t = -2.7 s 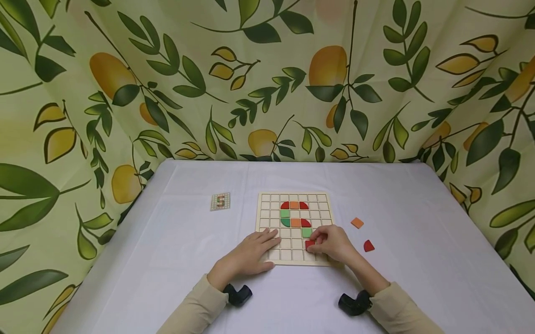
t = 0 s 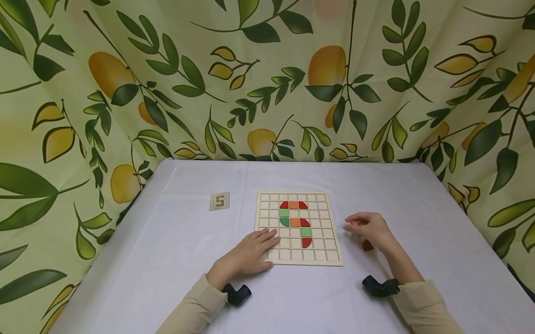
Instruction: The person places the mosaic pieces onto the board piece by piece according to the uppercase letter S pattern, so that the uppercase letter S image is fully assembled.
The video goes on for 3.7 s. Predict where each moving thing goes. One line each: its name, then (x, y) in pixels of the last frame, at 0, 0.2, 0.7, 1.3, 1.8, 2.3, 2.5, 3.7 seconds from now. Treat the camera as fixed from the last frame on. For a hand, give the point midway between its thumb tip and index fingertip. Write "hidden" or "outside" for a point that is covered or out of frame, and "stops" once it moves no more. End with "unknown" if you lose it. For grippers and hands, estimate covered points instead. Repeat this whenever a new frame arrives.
right hand: (349, 226) (352, 225) (361, 226) (365, 226) (365, 227) (365, 228) (365, 228) (354, 229)

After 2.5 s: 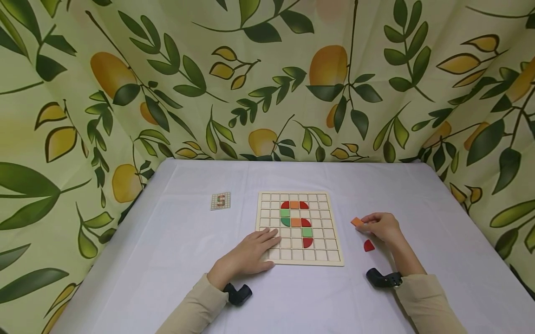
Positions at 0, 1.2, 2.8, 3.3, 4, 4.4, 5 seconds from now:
orange square mosaic piece: (357, 222) (348, 224) (322, 233) (317, 235) (309, 238) (303, 241) (299, 242)
right hand: (366, 228) (355, 229) (328, 238) (324, 240) (314, 242) (308, 245) (304, 246)

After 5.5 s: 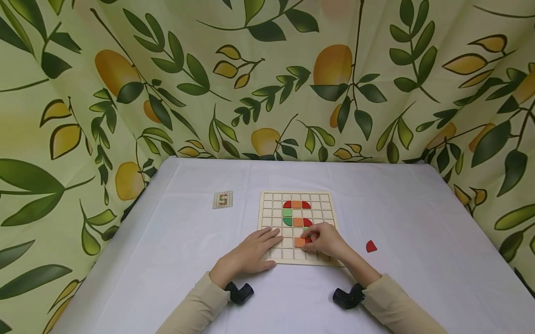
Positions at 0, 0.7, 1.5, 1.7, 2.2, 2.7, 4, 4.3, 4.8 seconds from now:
right hand: (305, 246) (305, 246) (318, 242) (322, 242) (335, 241) (350, 242) (376, 253) stops

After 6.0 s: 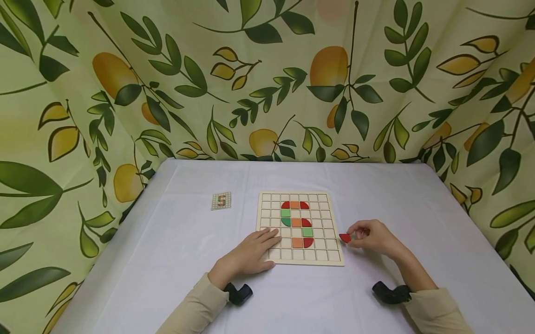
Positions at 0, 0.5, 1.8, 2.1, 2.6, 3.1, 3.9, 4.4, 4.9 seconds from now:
red quarter-circle mosaic piece: (345, 238) (338, 237) (322, 236) (317, 236) (310, 237) (305, 237) (295, 239) (290, 240) (288, 240)
right hand: (352, 244) (345, 242) (329, 240) (324, 240) (316, 242) (311, 242) (301, 243) (296, 244) (294, 245)

